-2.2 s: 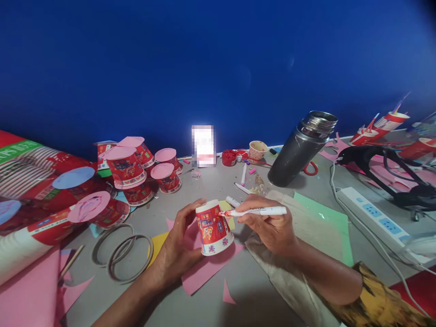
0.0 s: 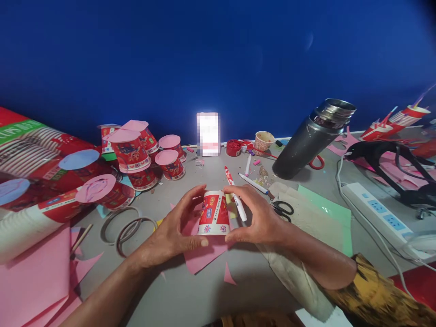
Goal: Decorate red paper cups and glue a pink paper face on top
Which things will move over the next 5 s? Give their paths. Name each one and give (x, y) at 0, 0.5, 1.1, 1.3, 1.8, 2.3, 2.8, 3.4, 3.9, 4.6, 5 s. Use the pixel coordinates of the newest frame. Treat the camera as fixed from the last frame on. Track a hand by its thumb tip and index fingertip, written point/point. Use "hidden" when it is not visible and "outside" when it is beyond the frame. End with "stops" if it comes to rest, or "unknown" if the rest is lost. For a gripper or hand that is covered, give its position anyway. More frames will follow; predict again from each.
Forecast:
red patterned paper cup: (214, 213) (210, 208) (215, 214) (216, 216) (218, 218) (219, 220) (222, 221) (220, 219) (219, 218) stops
white acrylic marker with red tip: (236, 195) (251, 192) (252, 191) (251, 192) (252, 192) (251, 189) (252, 191) (251, 192) (249, 201) stops
left hand: (210, 242)/(207, 189) (210, 229)/(204, 190) (212, 233)/(210, 195) (213, 234)/(211, 195) (214, 236)/(213, 196) (218, 239)/(215, 197) (220, 240)/(216, 197) (218, 238)/(214, 197) stops
right hand: (222, 242)/(221, 190) (253, 192)/(238, 192) (248, 188)/(246, 192) (247, 189)/(243, 194) (246, 185)/(246, 194) (248, 181)/(248, 195) (247, 180)/(247, 195) (245, 184)/(246, 199) (242, 192)/(245, 204) (242, 192)/(246, 203) (240, 197)/(245, 209)

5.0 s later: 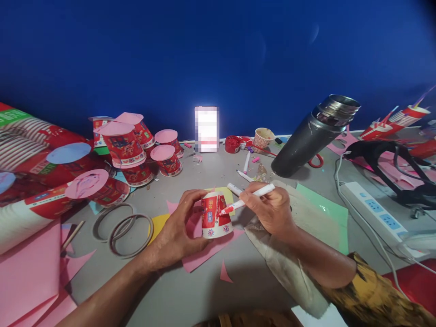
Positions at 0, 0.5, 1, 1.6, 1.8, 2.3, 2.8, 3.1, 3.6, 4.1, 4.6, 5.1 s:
red patterned paper cup: (215, 215) (214, 214) (213, 213) (216, 215) (217, 216) (221, 222) (221, 222) (221, 222) (221, 221) (220, 220) (220, 219) (218, 217)
white acrylic marker with red tip: (248, 200) (247, 204) (247, 205) (251, 200) (249, 200) (255, 190) (255, 190) (259, 184) (257, 186) (255, 191) (256, 191) (252, 205)
left hand: (215, 236)/(212, 196) (211, 234)/(211, 196) (210, 234)/(209, 196) (213, 234)/(209, 196) (213, 234)/(210, 197) (221, 240)/(215, 198) (222, 242)/(216, 198) (222, 241)/(215, 196) (224, 240)/(216, 196) (220, 236)/(214, 195) (221, 237)/(217, 195) (214, 236)/(213, 197)
right hand: (239, 196)/(244, 208) (237, 199)/(242, 211) (236, 201)/(239, 211) (241, 197)/(243, 207) (241, 195)/(243, 204) (247, 184)/(247, 193) (248, 183)/(248, 193) (261, 172)/(254, 182) (255, 177)/(249, 187) (248, 184)/(247, 193) (249, 186)/(247, 197) (243, 200)/(243, 210)

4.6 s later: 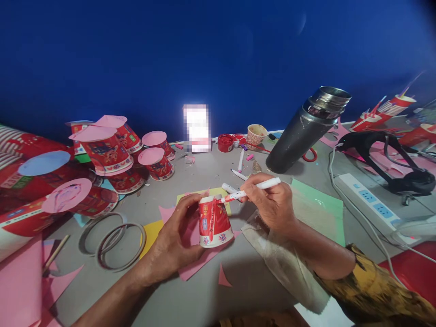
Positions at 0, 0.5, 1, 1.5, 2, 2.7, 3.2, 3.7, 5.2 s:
red patterned paper cup: (215, 222) (212, 220) (209, 220) (208, 223) (209, 219) (209, 218) (206, 215) (206, 209) (186, 193)
white acrylic marker with red tip: (250, 191) (246, 205) (246, 207) (243, 214) (245, 211) (249, 198) (246, 209) (245, 191) (236, 193)
left hand: (216, 240)/(209, 197) (210, 240)/(206, 199) (209, 238)/(205, 199) (210, 240)/(206, 201) (208, 238)/(203, 201) (209, 238)/(202, 200) (203, 236)/(197, 199) (203, 230)/(194, 194) (187, 214)/(171, 181)
right hand: (242, 186)/(241, 197) (237, 201)/(237, 212) (235, 206)/(237, 217) (233, 211)/(235, 221) (236, 206)/(237, 216) (240, 196)/(239, 206) (236, 207)/(237, 216) (238, 192)/(231, 190) (232, 198)/(226, 195)

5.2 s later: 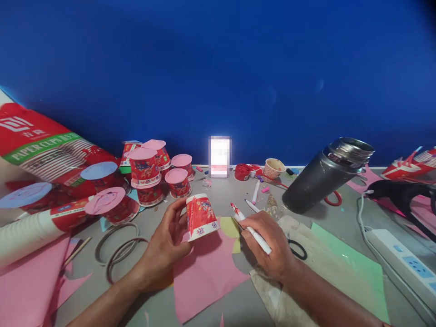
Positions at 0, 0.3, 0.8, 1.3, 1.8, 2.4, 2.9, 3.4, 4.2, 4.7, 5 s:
red patterned paper cup: (201, 217) (204, 222) (204, 221) (205, 227) (211, 226) (213, 229) (205, 229) (206, 234) stops
white acrylic marker with red tip: (250, 228) (255, 232) (266, 221) (262, 223) (259, 216) (253, 234) (262, 247) (255, 266) (252, 272) (258, 269) (256, 268)
left hand: (198, 240)/(190, 202) (197, 245)/(192, 205) (198, 242)/(192, 202) (197, 242)/(199, 206) (207, 250)/(198, 211) (208, 253)/(201, 212) (199, 250)/(200, 210) (198, 256)/(203, 212) stops
right hand: (246, 232)/(240, 228) (246, 230)/(243, 233) (256, 215)/(255, 222) (257, 214)/(263, 229) (262, 209)/(254, 211) (238, 245)/(240, 242) (263, 251)/(244, 236) (240, 262)/(236, 264) (233, 267)/(234, 273) (240, 265)/(240, 267) (239, 265)/(240, 269)

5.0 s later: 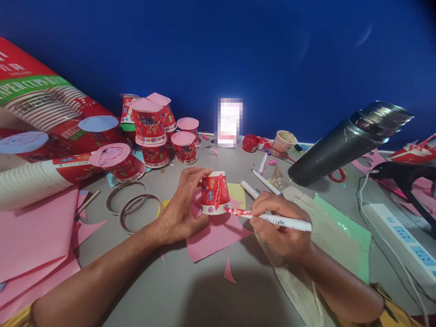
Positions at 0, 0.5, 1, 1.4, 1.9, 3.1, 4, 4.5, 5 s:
left hand: (205, 211)/(215, 173) (204, 211)/(216, 173) (205, 214)/(217, 175) (206, 214)/(219, 176) (207, 215)/(221, 178) (209, 216)/(222, 181) stops
right hand: (251, 217)/(253, 220) (250, 215)/(249, 216) (252, 219)/(248, 222) (250, 219)/(247, 224) (248, 220)/(245, 226) (246, 219)/(245, 225) (247, 218)/(245, 225) (249, 216)/(247, 224) (250, 215)/(249, 222)

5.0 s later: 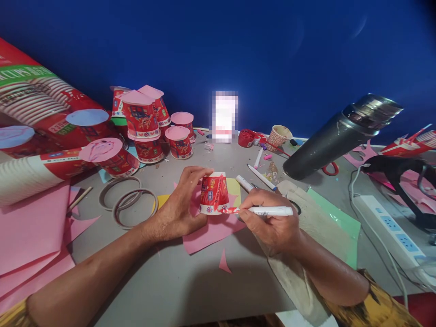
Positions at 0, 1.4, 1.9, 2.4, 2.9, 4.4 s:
white acrylic marker with red tip: (256, 211) (255, 209) (265, 206) (259, 210) (263, 208) (263, 205)
right hand: (243, 207)/(242, 214) (244, 206)/(244, 213) (251, 203)/(250, 209) (245, 206)/(244, 212) (247, 203)/(246, 211) (249, 201)/(248, 210)

